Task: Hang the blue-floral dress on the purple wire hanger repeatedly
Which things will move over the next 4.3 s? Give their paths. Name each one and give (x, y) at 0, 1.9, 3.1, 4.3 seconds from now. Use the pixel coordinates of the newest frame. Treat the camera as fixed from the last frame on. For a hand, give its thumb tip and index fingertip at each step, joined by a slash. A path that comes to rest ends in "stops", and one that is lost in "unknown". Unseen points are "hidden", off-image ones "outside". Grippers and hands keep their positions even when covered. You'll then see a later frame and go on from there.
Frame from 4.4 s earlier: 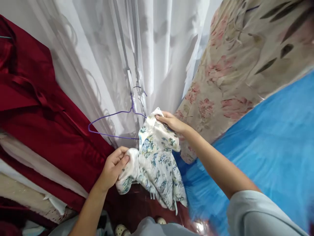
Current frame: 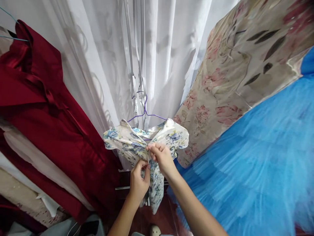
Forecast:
white dress with blue floral print: (146, 152) (156, 190) (140, 151) (138, 174)
purple wire hanger: (146, 122) (146, 122) (135, 120) (128, 139)
left hand: (148, 166)/(148, 168) (155, 156)/(156, 161) (101, 141)/(105, 140) (127, 128)/(127, 132)

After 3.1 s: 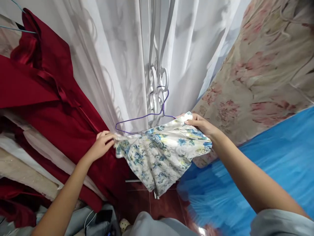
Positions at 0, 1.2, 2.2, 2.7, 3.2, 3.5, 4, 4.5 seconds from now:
white dress with blue floral print: (159, 154) (158, 178) (151, 166) (150, 154) (161, 157) (165, 159) (161, 152) (164, 170)
purple wire hanger: (159, 122) (151, 144) (161, 125) stops
left hand: (116, 140)/(119, 139) (144, 127)/(143, 131) (131, 170)/(143, 163) (143, 172)/(139, 167) (165, 180)/(165, 185) (161, 167)/(161, 163) (131, 122)/(133, 122) (144, 154)/(146, 156)
right hand: (185, 123)/(180, 121) (221, 197)/(201, 187) (171, 177)/(169, 178) (155, 169)/(156, 175) (166, 129)/(171, 140) (164, 131)/(164, 137) (159, 140)/(164, 147) (160, 170)/(163, 163)

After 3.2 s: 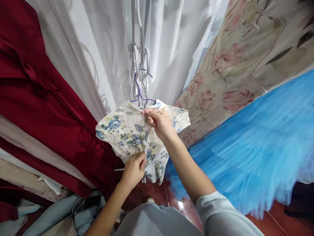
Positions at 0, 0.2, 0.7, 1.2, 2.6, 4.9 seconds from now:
white dress with blue floral print: (142, 139) (144, 140) (141, 134) (145, 153) (144, 141) (137, 153)
purple wire hanger: (141, 102) (141, 102) (141, 102) (141, 102) (132, 107) (145, 94)
left hand: (146, 161)/(145, 165) (142, 148)/(142, 145) (110, 103)/(113, 103) (127, 137)/(130, 140) (103, 140)/(99, 137) (128, 167)/(132, 159)
right hand: (146, 111)/(151, 121) (144, 113)/(144, 119) (140, 123)/(145, 130) (141, 151)/(145, 145) (157, 105)/(155, 105) (148, 156)/(147, 156)

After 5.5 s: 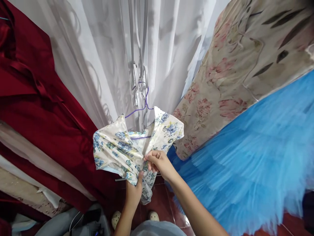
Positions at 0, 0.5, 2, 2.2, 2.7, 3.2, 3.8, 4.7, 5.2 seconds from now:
white dress with blue floral print: (138, 154) (143, 148) (150, 132) (144, 136) (143, 145) (149, 132) (136, 134) (149, 141) (146, 143)
right hand: (144, 154)/(145, 161) (147, 107)/(145, 111) (131, 185)/(134, 191) (142, 158)/(141, 164) (141, 116)/(141, 118) (146, 130)/(147, 136) (137, 126)/(144, 134) (144, 124)/(145, 129) (144, 147)/(147, 151)

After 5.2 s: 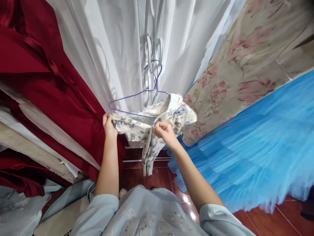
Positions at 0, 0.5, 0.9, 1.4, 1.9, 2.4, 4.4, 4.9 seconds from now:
white dress with blue floral print: (155, 128) (155, 163) (182, 153) (156, 135) (154, 137) (151, 128) hidden (148, 144)
left hand: (110, 111)/(111, 114) (170, 136)/(170, 136) (165, 157)/(161, 157) (150, 123)/(149, 126) (120, 126)/(118, 129) (121, 87)/(120, 81) unknown
right hand: (154, 129)/(157, 133) (169, 145)/(166, 154) (210, 120)/(204, 118) (170, 100)/(170, 108) (180, 101)/(174, 97) (182, 103)/(174, 102) unknown

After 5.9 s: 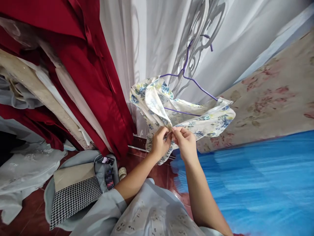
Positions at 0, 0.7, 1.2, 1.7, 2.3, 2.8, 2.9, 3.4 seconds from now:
white dress with blue floral print: (169, 125) (176, 117) (174, 117) (168, 131) (178, 157) (189, 131) (179, 130) (166, 115)
purple wire hanger: (183, 94) (183, 94) (183, 94) (183, 94) (183, 94) (183, 94) (183, 94) (180, 81)
left hand: (171, 133)/(170, 138) (175, 149)/(173, 153) (182, 83)/(181, 88) (138, 105)/(140, 110) (173, 153)/(175, 147) (177, 132)/(174, 130) (160, 124)/(159, 121) (128, 78)/(133, 73)
right hand: (173, 128)/(173, 135) (197, 82)/(192, 93) (185, 98)/(187, 106) (170, 124)/(173, 129) (190, 141)/(187, 144) (224, 90)/(223, 91) (209, 93)/(204, 91) (210, 94)/(198, 88)

